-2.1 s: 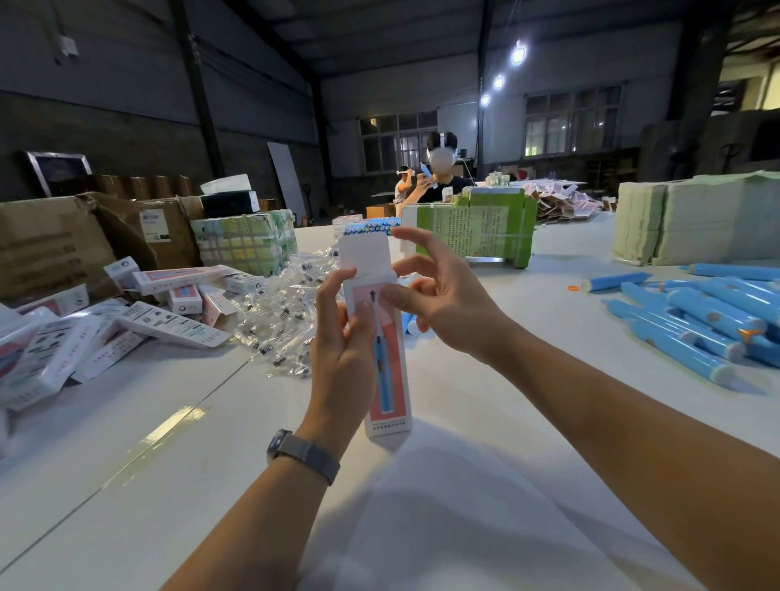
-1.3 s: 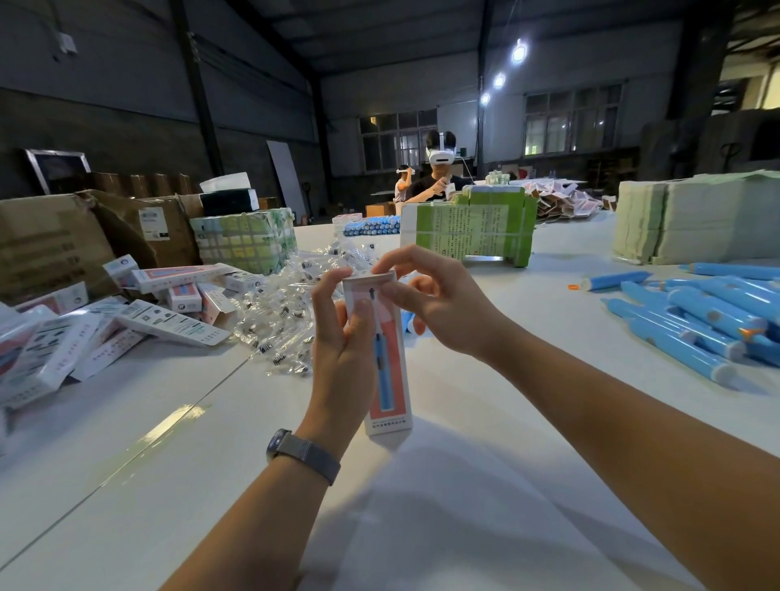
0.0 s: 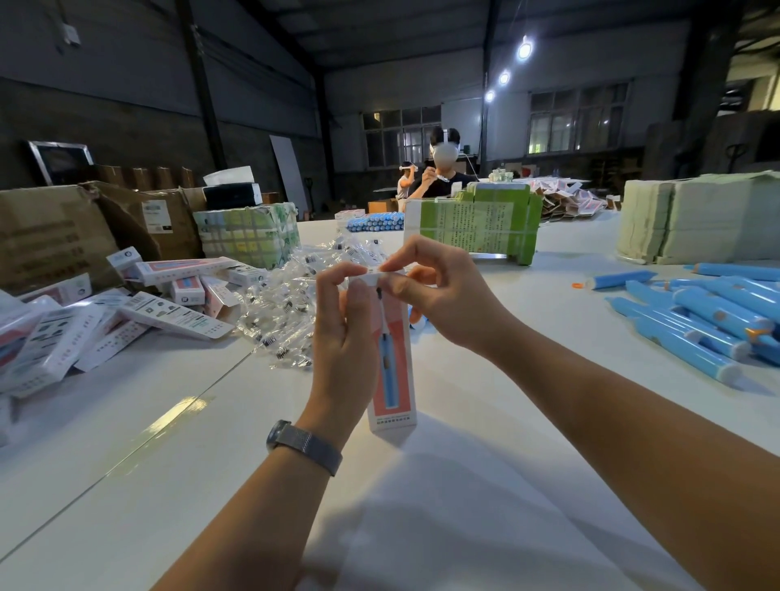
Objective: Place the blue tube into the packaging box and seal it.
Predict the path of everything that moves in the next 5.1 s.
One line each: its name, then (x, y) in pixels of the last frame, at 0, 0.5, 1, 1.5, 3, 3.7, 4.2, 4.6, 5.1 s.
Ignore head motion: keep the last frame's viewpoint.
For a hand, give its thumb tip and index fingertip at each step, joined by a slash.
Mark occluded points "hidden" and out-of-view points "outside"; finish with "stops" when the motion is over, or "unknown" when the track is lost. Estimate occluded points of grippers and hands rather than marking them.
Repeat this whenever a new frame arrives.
white and pink toothbrush box: (389, 353) (389, 351) (390, 351) (390, 352) (387, 354) hidden hidden outside hidden
left hand: (355, 278)/(368, 276) (360, 284)/(361, 258) (364, 287)/(368, 259) (364, 291)/(363, 260) (360, 282)/(366, 278) unknown

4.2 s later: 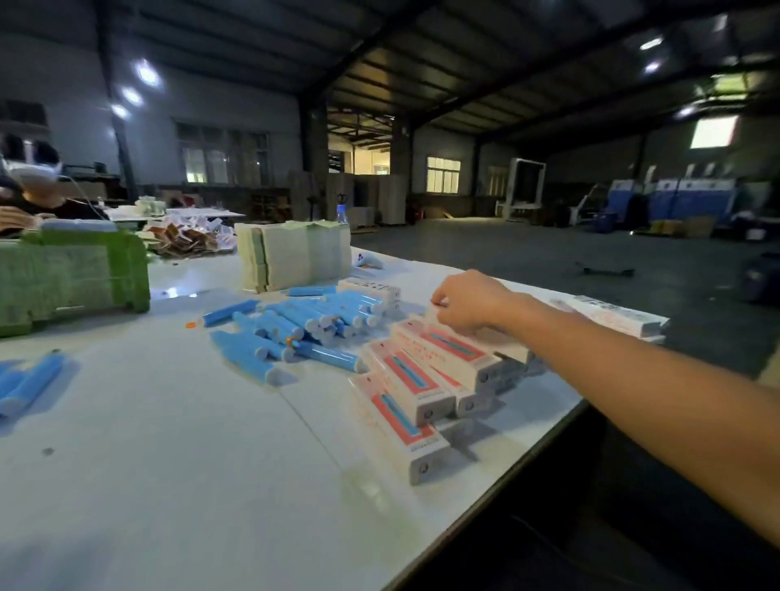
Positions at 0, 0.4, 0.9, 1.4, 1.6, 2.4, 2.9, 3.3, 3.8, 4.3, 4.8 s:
blue tube: (33, 383) (33, 383) (33, 383) (33, 383) (33, 383) (33, 383) (33, 383) (33, 383) (33, 383) outside outside

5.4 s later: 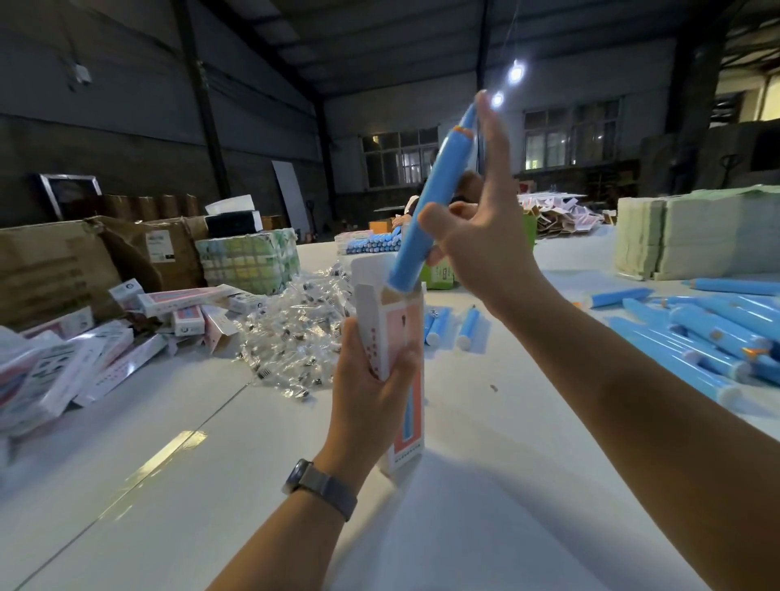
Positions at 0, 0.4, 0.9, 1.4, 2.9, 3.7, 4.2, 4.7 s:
white and pink toothbrush box: (400, 380) (386, 374) (332, 338) (340, 354) (368, 358) (380, 380) (386, 380) (387, 381)
brush head in clear wrapper: hidden hidden (387, 396) (392, 334) hidden hidden hidden hidden
left hand: (409, 336)/(387, 323) (393, 328)/(372, 323) (345, 326)/(313, 318) (346, 320)/(319, 306) (386, 338)/(367, 317) (359, 324)/(348, 307) (359, 321)/(353, 286) (359, 324)/(362, 297)
right hand: (424, 213)/(478, 99) (371, 275)/(378, 262) (400, 397)/(391, 398) (399, 346)/(379, 307) (357, 293)/(370, 305) (382, 285)/(373, 268) (386, 283)/(362, 290) (381, 291)/(356, 301)

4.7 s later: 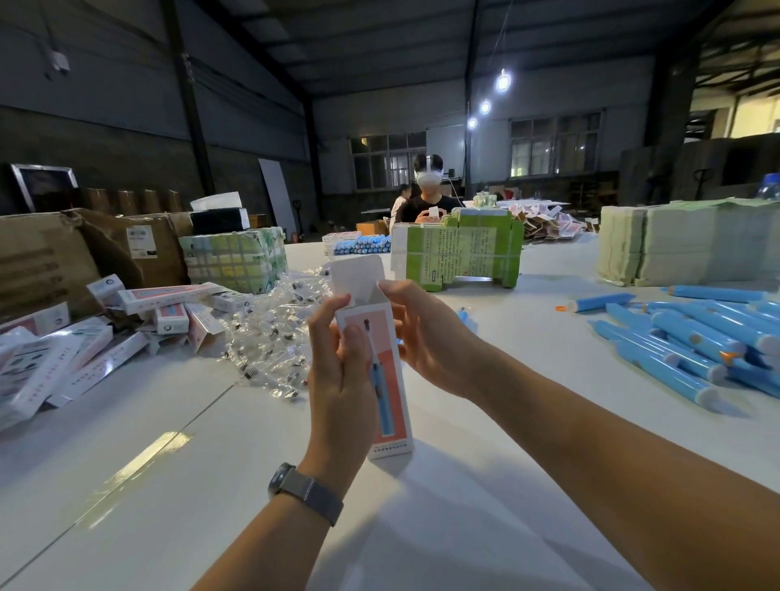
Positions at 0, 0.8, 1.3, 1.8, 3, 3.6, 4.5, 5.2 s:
right hand: (377, 291)/(350, 300) (386, 291)/(361, 284) (393, 298)/(370, 308) (369, 305)/(366, 306) (361, 291)/(366, 299) (368, 288)/(374, 298) (368, 297)/(356, 300) (364, 309)/(358, 305)

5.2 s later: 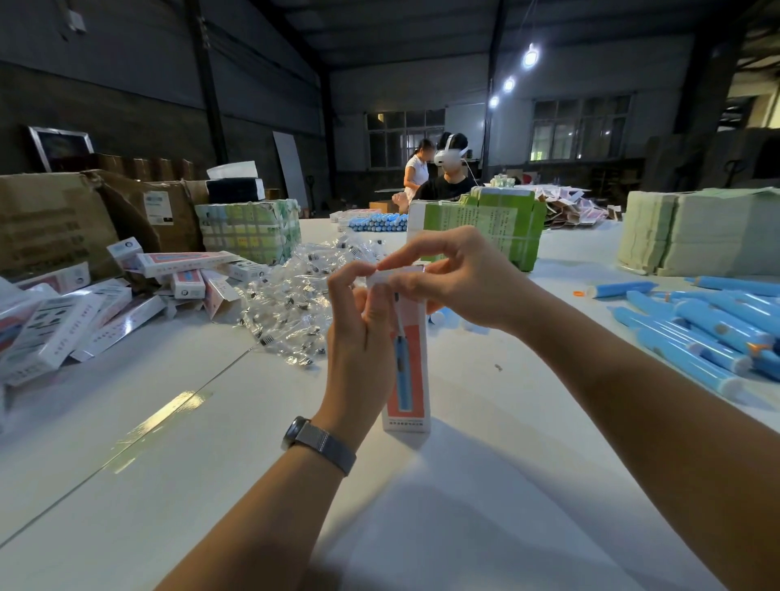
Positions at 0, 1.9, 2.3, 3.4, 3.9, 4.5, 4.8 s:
white and pink toothbrush box: (405, 353) outside outside hidden hidden hidden hidden
white and pink toothbrush box: hidden hidden hidden (60, 351) (234, 349) (439, 253) (465, 306)
right hand: (388, 276)/(382, 272) outside outside (203, 276)/(192, 274) (243, 289)/(231, 284) (418, 241)/(426, 224) (445, 302)/(445, 266)

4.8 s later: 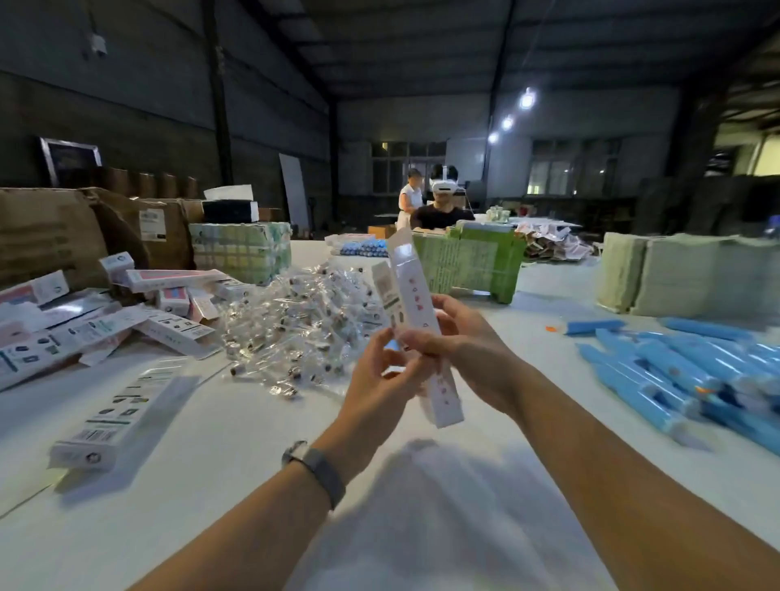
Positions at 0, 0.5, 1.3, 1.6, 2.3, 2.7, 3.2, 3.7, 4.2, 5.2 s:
white and pink toothbrush box: (420, 339) (414, 352) (437, 390) (433, 381) (421, 387) (421, 390) (369, 367) (302, 318) (364, 344) (366, 359)
blue tube: hidden hidden (630, 362) (524, 295) (481, 232) (447, 281) hidden hidden hidden hidden
brush head in clear wrapper: hidden hidden hidden hidden hidden hidden hidden (342, 367) (429, 253) hidden
left hand: (434, 356)/(419, 328) (425, 377)/(408, 340) (424, 359)/(451, 352) (436, 359)/(443, 345) (434, 373)/(444, 361) (439, 385)/(443, 352) (381, 357)/(388, 330) (321, 330)/(294, 310) (386, 374)/(362, 330) (379, 370)/(371, 321)
right hand: (400, 335)/(405, 300) (388, 333)/(386, 323) (618, 393)/(613, 375) (513, 303)/(536, 261) (452, 262)/(527, 143) (425, 290)/(450, 237) (424, 282)/(418, 271) (344, 393)/(330, 389) (418, 270)/(452, 195) (377, 301)/(365, 305)

